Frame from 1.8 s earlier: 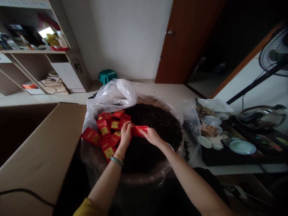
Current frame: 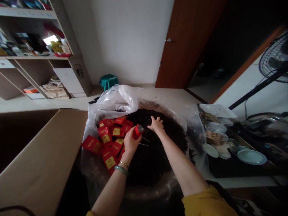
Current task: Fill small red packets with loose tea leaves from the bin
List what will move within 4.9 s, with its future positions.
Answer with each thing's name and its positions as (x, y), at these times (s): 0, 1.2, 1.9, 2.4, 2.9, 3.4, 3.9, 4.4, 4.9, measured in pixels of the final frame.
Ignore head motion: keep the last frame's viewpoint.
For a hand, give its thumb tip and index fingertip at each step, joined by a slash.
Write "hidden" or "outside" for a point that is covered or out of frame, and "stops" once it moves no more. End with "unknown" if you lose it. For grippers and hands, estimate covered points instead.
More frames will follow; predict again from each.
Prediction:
small red tea packet: (137, 132) (138, 134) (138, 135) (138, 135) (138, 134) (138, 135) (139, 135) (140, 134) (145, 132)
handful of dark tea leaves: hidden (155, 124) (146, 130) (141, 133) hidden hidden hidden hidden hidden
handful of dark tea leaves: hidden hidden hidden hidden hidden (155, 131) (143, 129) hidden hidden
left hand: (139, 134)/(135, 127) (141, 136)/(137, 128) (142, 137)/(139, 129) (143, 138)/(137, 129) (142, 137)/(138, 128) (143, 138)/(138, 128) (143, 138)/(138, 128) (144, 139)/(138, 128) (146, 138)/(146, 137)
right hand: (148, 127)/(151, 117) (150, 127)/(148, 121) (145, 133)/(139, 124) (144, 131)/(136, 128) (148, 142)/(142, 130) (156, 135)/(151, 134) (145, 127)/(141, 121) (143, 136)/(140, 134) (145, 126)/(147, 127)

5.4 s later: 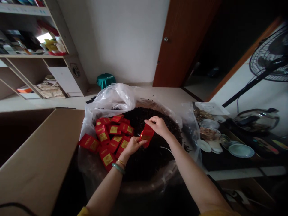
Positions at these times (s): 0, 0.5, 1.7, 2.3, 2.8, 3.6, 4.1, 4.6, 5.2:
small red tea packet: (147, 134) (144, 134) (140, 141) (137, 139) (137, 140) (131, 136) (132, 135) (136, 142) (137, 141)
black handheld heat sealer: hidden hidden hidden hidden hidden (142, 138) (146, 125) (144, 131) (141, 130)
left hand: (148, 141)/(145, 146) (145, 140)/(140, 145) (144, 135)/(142, 133) (135, 130)/(135, 131) (140, 133)/(139, 131) (134, 129)/(132, 127) (136, 131)/(134, 128) (143, 139)/(141, 135) (144, 140)/(142, 136)
right hand: (144, 120)/(147, 127) (144, 123)/(145, 129) (142, 133)/(142, 135) (140, 130)/(140, 130) (140, 127)/(139, 129) (146, 148)/(143, 136) (147, 132)/(149, 121) (145, 138)/(141, 129) (144, 134)/(142, 128)

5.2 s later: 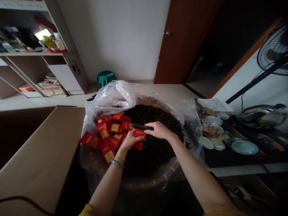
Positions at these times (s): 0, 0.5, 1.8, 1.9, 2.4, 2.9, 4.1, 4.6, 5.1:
small red tea packet: (139, 139) (139, 139) (138, 140) (136, 140) (136, 141) (139, 130) hidden hidden hidden
small red tea packet: hidden hidden hidden hidden hidden hidden (134, 127) (142, 125) (142, 129)
black handheld heat sealer: (143, 127) (143, 128) (143, 128) (146, 124) (148, 137) (143, 144) stops
left hand: (145, 138)/(143, 134) (146, 138)/(143, 134) (141, 132)/(139, 131) (140, 130)/(137, 129) (136, 127)/(135, 133) (127, 125)/(127, 121) (122, 133)/(121, 130) (140, 130)/(141, 131) (140, 130)/(141, 129)
right hand: (145, 132)/(143, 126) (145, 132)/(142, 127) (146, 131)/(144, 129) (148, 128)/(146, 128) (149, 137)/(150, 134) (144, 124)/(145, 124) (137, 128)/(135, 124) (149, 121)/(148, 111) (147, 122)/(148, 127)

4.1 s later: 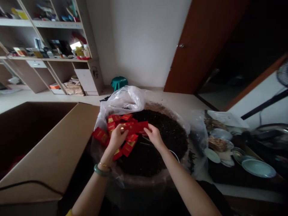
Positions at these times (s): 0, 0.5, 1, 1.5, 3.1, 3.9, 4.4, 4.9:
small red tea packet: (140, 127) (147, 126) (147, 129) (143, 128) (140, 132) (140, 131) (140, 132) (141, 133)
left hand: (129, 130)/(128, 128) (145, 130)/(146, 131) (145, 131)/(146, 130) (136, 124)/(138, 123) (142, 135)/(141, 127) (142, 134)/(140, 126) (144, 136)/(141, 127) (144, 137)/(141, 128)
right hand: (143, 128)/(141, 124) (154, 123)/(154, 114) (152, 124)/(152, 128) (144, 130)/(143, 129) (148, 122)/(142, 131) (150, 144)/(145, 131) (149, 144)/(144, 139) (150, 128)/(149, 125)

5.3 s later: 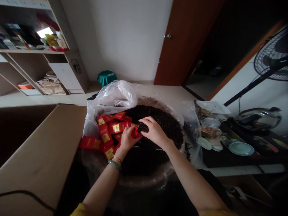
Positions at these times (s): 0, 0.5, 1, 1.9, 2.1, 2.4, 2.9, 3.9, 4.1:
small red tea packet: (136, 132) (137, 133) (136, 133) (137, 132) (134, 132) (138, 131) (141, 133) (141, 137) (141, 140)
left hand: (140, 135)/(136, 127) (141, 136)/(139, 128) (141, 137)/(137, 127) (140, 136)/(136, 125) (141, 136)/(135, 124) (142, 138)/(136, 123) (143, 138)/(142, 132) (139, 132)/(138, 132) (138, 132)/(138, 129)
right hand: (143, 131)/(138, 122) (144, 134)/(138, 129) (142, 133)/(136, 126) (141, 125)/(139, 125) (145, 125)/(140, 122) (142, 129)/(142, 130) (142, 125)/(142, 129) (139, 128)/(140, 132) (137, 131)/(137, 133)

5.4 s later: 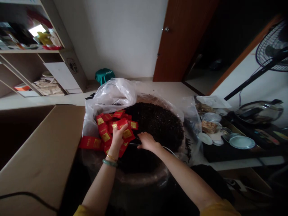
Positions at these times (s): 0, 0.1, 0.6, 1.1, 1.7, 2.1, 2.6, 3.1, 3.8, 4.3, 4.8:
small red tea packet: (127, 133) (127, 133) (132, 138) (134, 141) (134, 142) (134, 141) (134, 142) (131, 138) (134, 136) (111, 117) hidden
black handheld heat sealer: (137, 141) (137, 140) (141, 128) (139, 129) (139, 130) (140, 129) (139, 130) (148, 139) (148, 143) stops
left hand: (128, 124)/(126, 124) (128, 124)/(126, 124) (138, 133)/(137, 132) (142, 137)/(140, 135) (142, 136)/(140, 135) (141, 136)/(140, 134) (140, 134)/(139, 132) (132, 126)/(131, 131) (126, 124)/(125, 132) (116, 125)/(107, 120) (119, 128)/(122, 125)
right hand: (139, 148)/(138, 139) (140, 146)/(139, 138) (143, 133)/(141, 124) (139, 134)/(137, 128) (139, 134)/(137, 128) (139, 133)/(137, 128) (139, 134)/(137, 129) (155, 144)/(148, 137) (140, 125)/(139, 125) (131, 145)/(129, 144) unknown

